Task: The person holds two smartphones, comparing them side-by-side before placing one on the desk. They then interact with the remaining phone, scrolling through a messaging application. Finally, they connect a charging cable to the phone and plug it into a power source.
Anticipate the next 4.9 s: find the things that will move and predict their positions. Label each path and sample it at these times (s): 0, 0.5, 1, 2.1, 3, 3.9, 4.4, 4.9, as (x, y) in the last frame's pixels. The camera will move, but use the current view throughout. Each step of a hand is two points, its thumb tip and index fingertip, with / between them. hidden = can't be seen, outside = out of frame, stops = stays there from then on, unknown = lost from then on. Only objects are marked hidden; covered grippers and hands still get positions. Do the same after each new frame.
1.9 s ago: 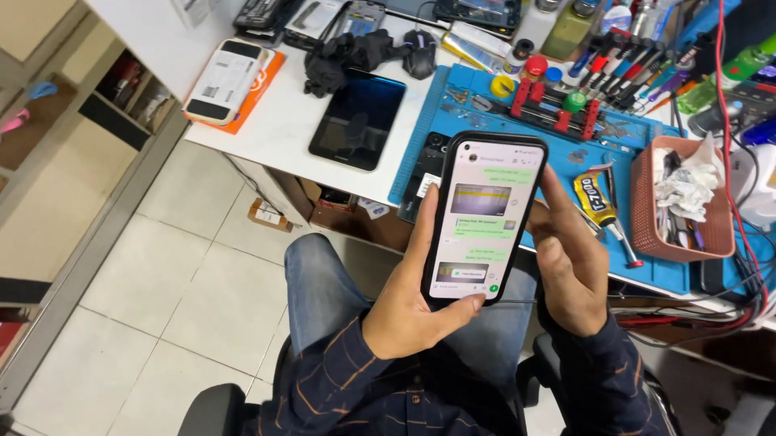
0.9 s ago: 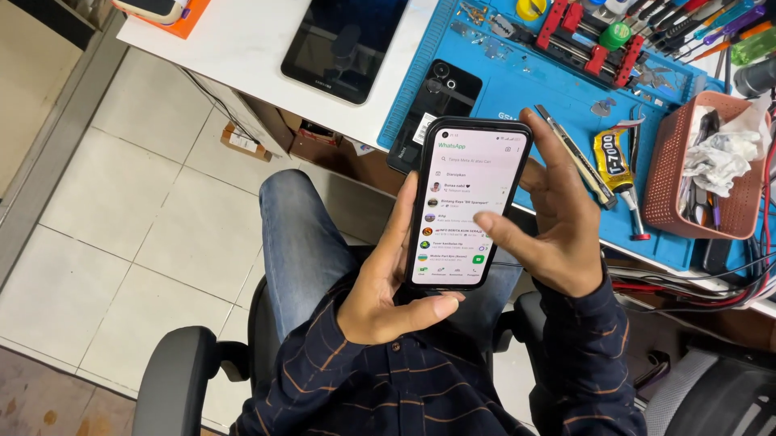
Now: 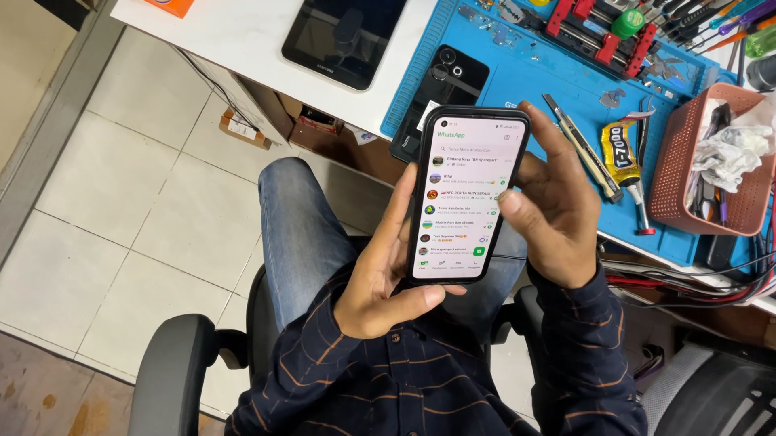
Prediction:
smartphone in black case with lit screen: (467, 196) (471, 198) (467, 194) (463, 198) (464, 199) (462, 197) (456, 193) (452, 191)
left hand: (444, 289)/(405, 172) (441, 289)/(407, 177) (442, 287)/(400, 174) (463, 301)/(406, 174) (454, 290)/(405, 176) (451, 289)/(402, 175) (440, 285)/(393, 176) (438, 283)/(389, 175)
right hand: (506, 196)/(534, 110) (521, 178)/(535, 118) (483, 214)/(532, 113) (498, 196)/(526, 127) (490, 210)/(525, 123) (497, 204)/(523, 124) (489, 211)/(520, 124) (469, 226)/(512, 123)

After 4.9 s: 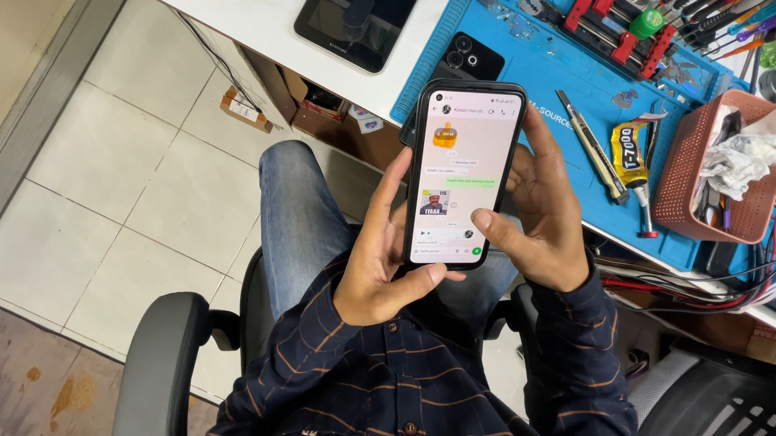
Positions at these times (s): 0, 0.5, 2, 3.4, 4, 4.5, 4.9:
left hand: (445, 268)/(400, 156) (463, 278)/(406, 150) (463, 276)/(402, 151) (460, 279)/(414, 158) (460, 276)/(414, 158) (447, 264)/(406, 160) (438, 253)/(395, 151)
right hand: (479, 212)/(530, 109) (480, 214)/(524, 109) (473, 208)/(526, 109) (506, 181)/(533, 116) (503, 182)/(534, 117) (498, 193)/(536, 116) (475, 214)/(504, 130)

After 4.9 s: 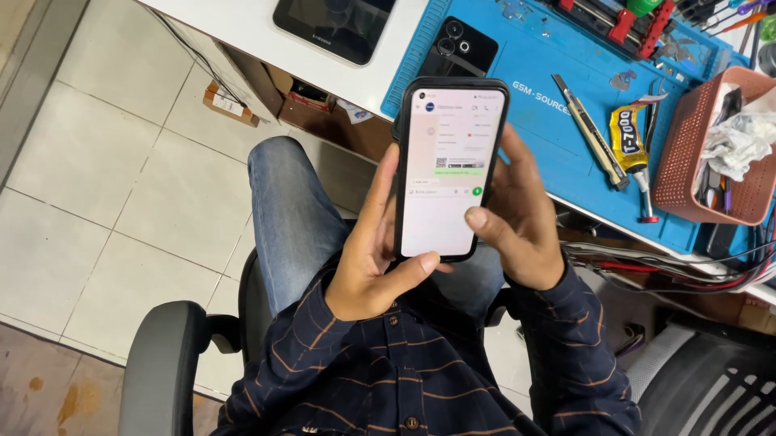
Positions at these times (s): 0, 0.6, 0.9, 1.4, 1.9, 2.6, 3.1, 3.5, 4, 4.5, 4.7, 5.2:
smartphone in black case with lit screen: (450, 171) (440, 157) (437, 157) (442, 157) (437, 160) (437, 160) (431, 161) (421, 163) (424, 160) (440, 161) (444, 164) (351, 143)
left hand: (438, 256)/(388, 150) (426, 229)/(376, 142) (418, 223)/(376, 139) (419, 224)/(377, 142) (417, 223)/(374, 143) (417, 232)/(373, 145) (403, 209)/(371, 143) (406, 220)/(364, 153) (412, 220)/(360, 140) (426, 239)/(385, 141) (421, 239)/(384, 145) (358, 226)/(291, 141)
right hand: (474, 213)/(502, 123) (460, 227)/(484, 137) (441, 237)/(481, 134) (454, 230)/(485, 140) (451, 229)/(481, 141) (450, 217)/(476, 136) (437, 239)/(474, 142) (427, 250)/(460, 156) (452, 226)/(474, 132) (439, 245)/(489, 147) (440, 238)/(485, 133) (431, 230)/(440, 149)

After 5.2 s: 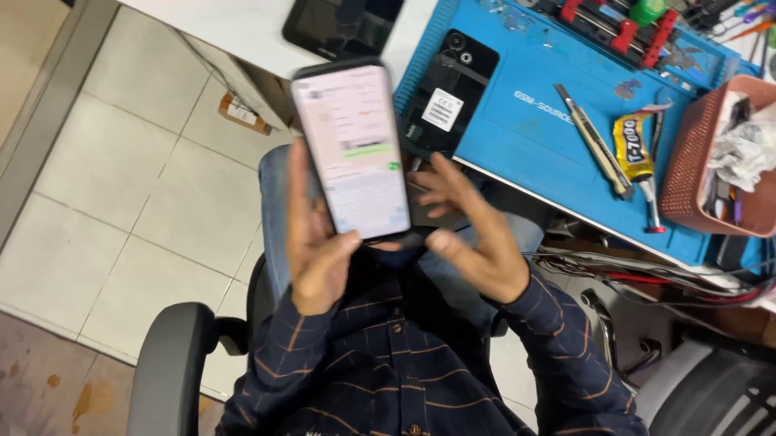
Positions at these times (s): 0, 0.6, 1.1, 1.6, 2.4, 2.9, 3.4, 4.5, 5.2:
smartphone in black case with lit screen: (353, 151) (454, 175) (468, 168) (560, 135) (546, 141) stops
black smartphone with sticker on back: (450, 97) (450, 97) (450, 97) (457, 81) (336, 128) (348, 159) (273, 169) outside outside
black charging cable: (209, 67) (209, 67) (209, 67) (209, 67) (209, 67) (209, 67) (209, 67) (209, 67) (155, 7)
thin black charging cable: hidden hidden hidden (468, 248) (468, 248) (536, 280) (416, 263) hidden hidden
left hand: (359, 231)/(297, 149) (432, 255)/(391, 159) (454, 219)/(425, 136) (456, 141)/(445, 70) (349, 183)/(364, 73) (287, 185)/(353, 78) (246, 109)/(281, 70) outside outside
right hand: (431, 237)/(441, 158) (491, 201)/(491, 147) (533, 183)/(483, 132) (603, 113)/(589, 108) (461, 243)/(453, 212) (428, 263)/(419, 275) (443, 257)/(429, 265) (212, 121)/(214, 89) (123, 29)/(149, 12)

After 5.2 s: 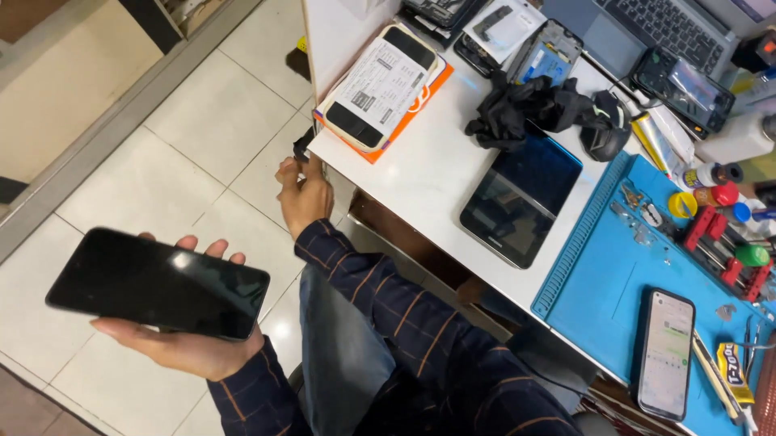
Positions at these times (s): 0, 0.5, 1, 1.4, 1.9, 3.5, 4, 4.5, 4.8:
black smartphone with sticker on back: (159, 285) (182, 327) (288, 252) (311, 248) (305, 233) (267, 270) (267, 262) (266, 256) (264, 253)
black charging cable: (310, 136) (322, 165) (331, 204) (339, 207) (330, 192) (278, 225) (273, 221) (268, 218) (265, 215)
left hand: (99, 323)/(151, 239) (126, 381)/(167, 278) (261, 249)/(273, 225) (274, 228)/(340, 218) (271, 216)/(327, 202) (279, 272)/(313, 249) unknown
right hand: (291, 162)/(308, 143) (291, 151)/(286, 156) (335, 200)/(323, 199) (347, 213)/(339, 214) (356, 208)/(352, 195) outside outside outside outside

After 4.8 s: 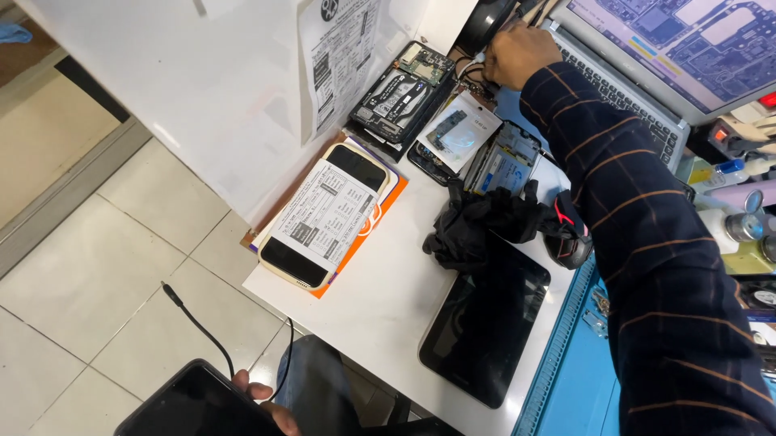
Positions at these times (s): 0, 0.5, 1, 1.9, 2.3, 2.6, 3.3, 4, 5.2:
black smartphone with sticker on back: (198, 406) outside outside outside outside outside outside outside outside
black charging cable: (210, 335) (222, 358) outside outside outside outside outside outside outside
left hand: (195, 407)/(243, 374) outside/(257, 399) outside outside outside outside outside outside outside
right hand: (494, 59)/(501, 68) (481, 66)/(488, 70) outside outside outside outside outside outside outside

